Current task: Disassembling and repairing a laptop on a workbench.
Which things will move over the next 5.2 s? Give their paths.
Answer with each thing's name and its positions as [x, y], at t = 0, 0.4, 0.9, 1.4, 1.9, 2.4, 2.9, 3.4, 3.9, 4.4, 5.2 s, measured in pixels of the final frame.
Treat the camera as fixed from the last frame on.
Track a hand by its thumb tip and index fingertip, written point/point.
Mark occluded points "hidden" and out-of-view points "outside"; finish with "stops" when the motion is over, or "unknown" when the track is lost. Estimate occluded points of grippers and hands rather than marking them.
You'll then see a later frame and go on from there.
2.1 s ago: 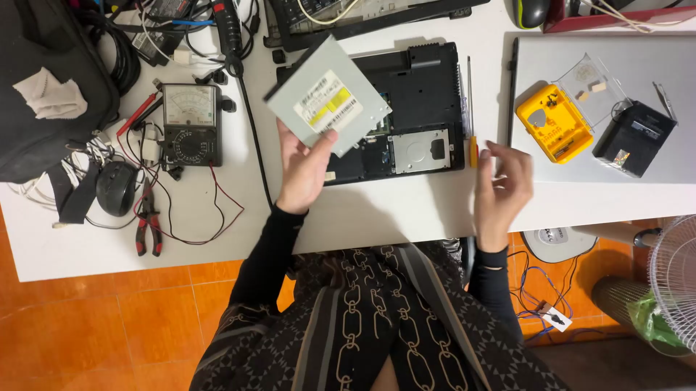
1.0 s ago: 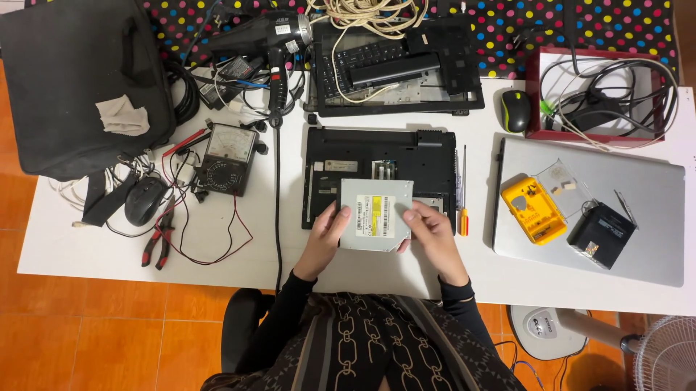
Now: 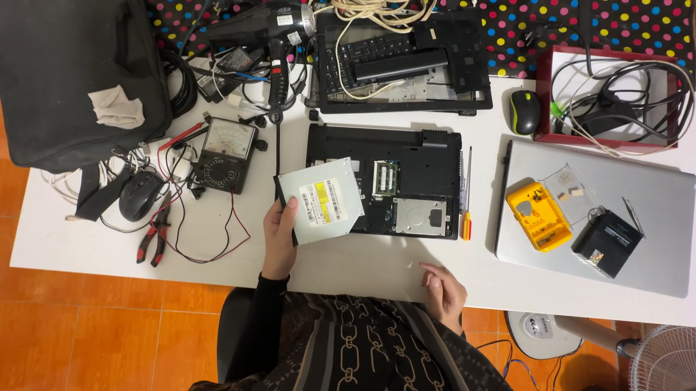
silver optical disc drive: [320, 201] [310, 179] [301, 205] [337, 204] [307, 193] [271, 177] [277, 181] [278, 182] [278, 182] [285, 191] [288, 191]
left hand: [292, 202]/[306, 198] [280, 186]/[293, 182] [279, 205]/[275, 202] [293, 206]/[289, 190] [281, 198]/[277, 177] [247, 180]/[231, 159] [256, 179]/[244, 159] [258, 185]/[243, 164] [262, 185]/[246, 161] [268, 193]/[252, 167] [271, 196]/[252, 172]
right hand: [437, 276]/[425, 266] [448, 297]/[445, 287] [446, 264]/[442, 252] [363, 218]/[353, 208] [364, 224]/[361, 202] [379, 244]/[380, 213] [387, 237]/[382, 216] [404, 240]/[385, 219] [409, 241]/[385, 221] [441, 211]/[461, 189] [447, 214]/[457, 196]

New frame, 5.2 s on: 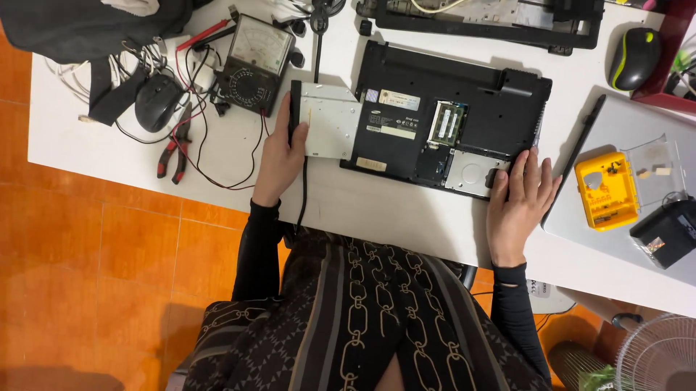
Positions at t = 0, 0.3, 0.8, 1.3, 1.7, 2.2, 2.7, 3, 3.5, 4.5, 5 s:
silver optical disc drive: [325, 122] [325, 127] [329, 124] [338, 127] [336, 127] [343, 130] [345, 129] [344, 130] [357, 132] hidden hidden
left hand: [305, 125]/[285, 92] [304, 129]/[289, 94] [303, 122]/[293, 91] [314, 131]/[305, 101] [322, 174]/[301, 128] [314, 171]/[316, 129] [337, 158]/[325, 119] [341, 142]/[321, 111] [356, 149]/[347, 120] [356, 161]/[343, 127] [359, 161]/[344, 129]

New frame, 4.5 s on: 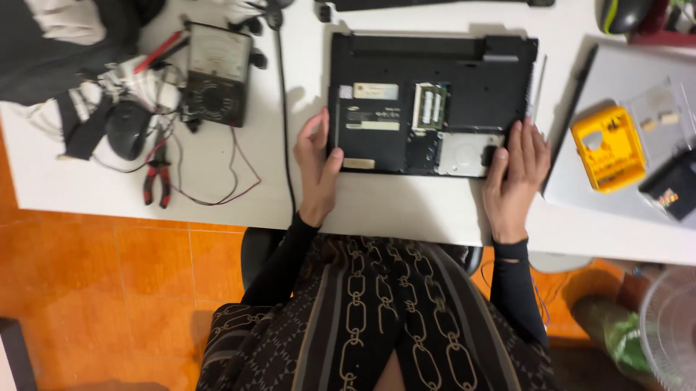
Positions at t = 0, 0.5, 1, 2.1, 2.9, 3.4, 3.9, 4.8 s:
yellow and red screwdriver: [539, 98] [539, 98] [539, 98] [532, 119] outside outside [695, 175] [580, 54]
left hand: [340, 153]/[322, 119] [343, 153]/[323, 122] [363, 162]/[327, 127] [377, 153]/[347, 108] [442, 165]/[438, 147] [605, 154]/[622, 150] [600, 153]/[598, 150] [412, 51]/[412, 49]
right hand: [504, 149]/[517, 123] [505, 143]/[516, 118] [506, 142]/[517, 117] [520, 165]/[545, 154] outside outside outside [675, 75]/[656, 56]

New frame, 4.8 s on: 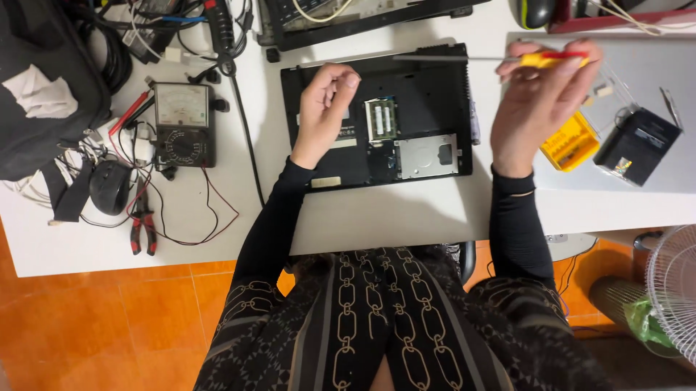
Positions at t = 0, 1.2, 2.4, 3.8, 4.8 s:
yellow and red screwdriver: [500, 59] [455, 97] [460, 101] [433, 90] [412, 84]
tiny screw: hidden [360, 92] [366, 93] [360, 100] [388, 124]
left hand: [354, 80]/[355, 79] [356, 94]/[357, 91] [362, 95]/[357, 94] [356, 102]/[355, 98] [385, 123]/[379, 121]
right hand: [576, 63]/[558, 50] [504, 97]/[491, 97] [502, 106]/[499, 95] [454, 88]/[474, 68] [427, 87]/[440, 57]

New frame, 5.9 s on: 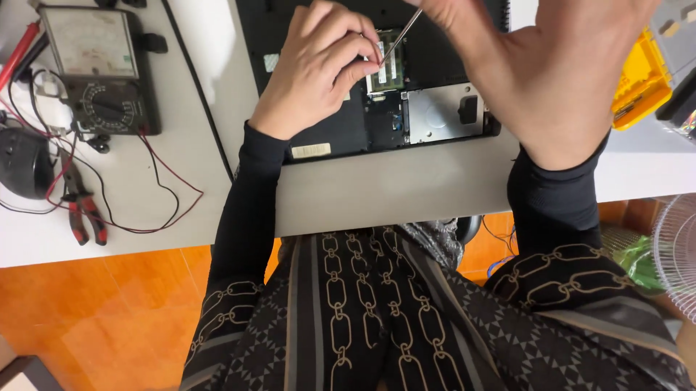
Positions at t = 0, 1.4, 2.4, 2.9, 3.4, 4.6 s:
yellow and red screwdriver: hidden [407, 7] [406, 34] [394, 61] [396, 96] [400, 62]
left hand: [374, 70]/[361, 67] [370, 83]/[360, 75] [377, 105]/[366, 56] [378, 112]/[374, 33] [376, 109]/[370, 32] [374, 106]/[364, 34]

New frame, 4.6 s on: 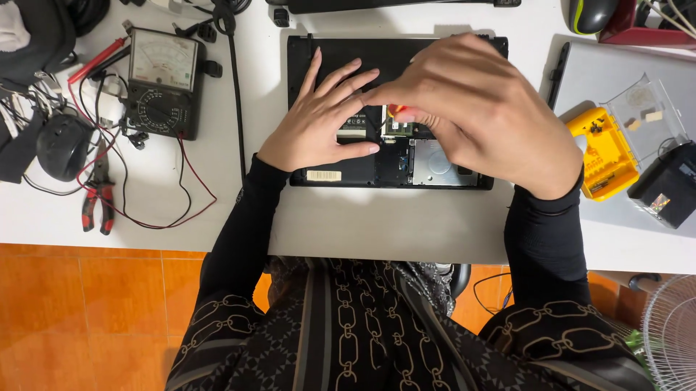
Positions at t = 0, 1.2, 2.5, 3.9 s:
right hand: [406, 110]/[380, 96] [399, 133]/[388, 108] [402, 125]/[384, 108] [415, 96]/[391, 98]

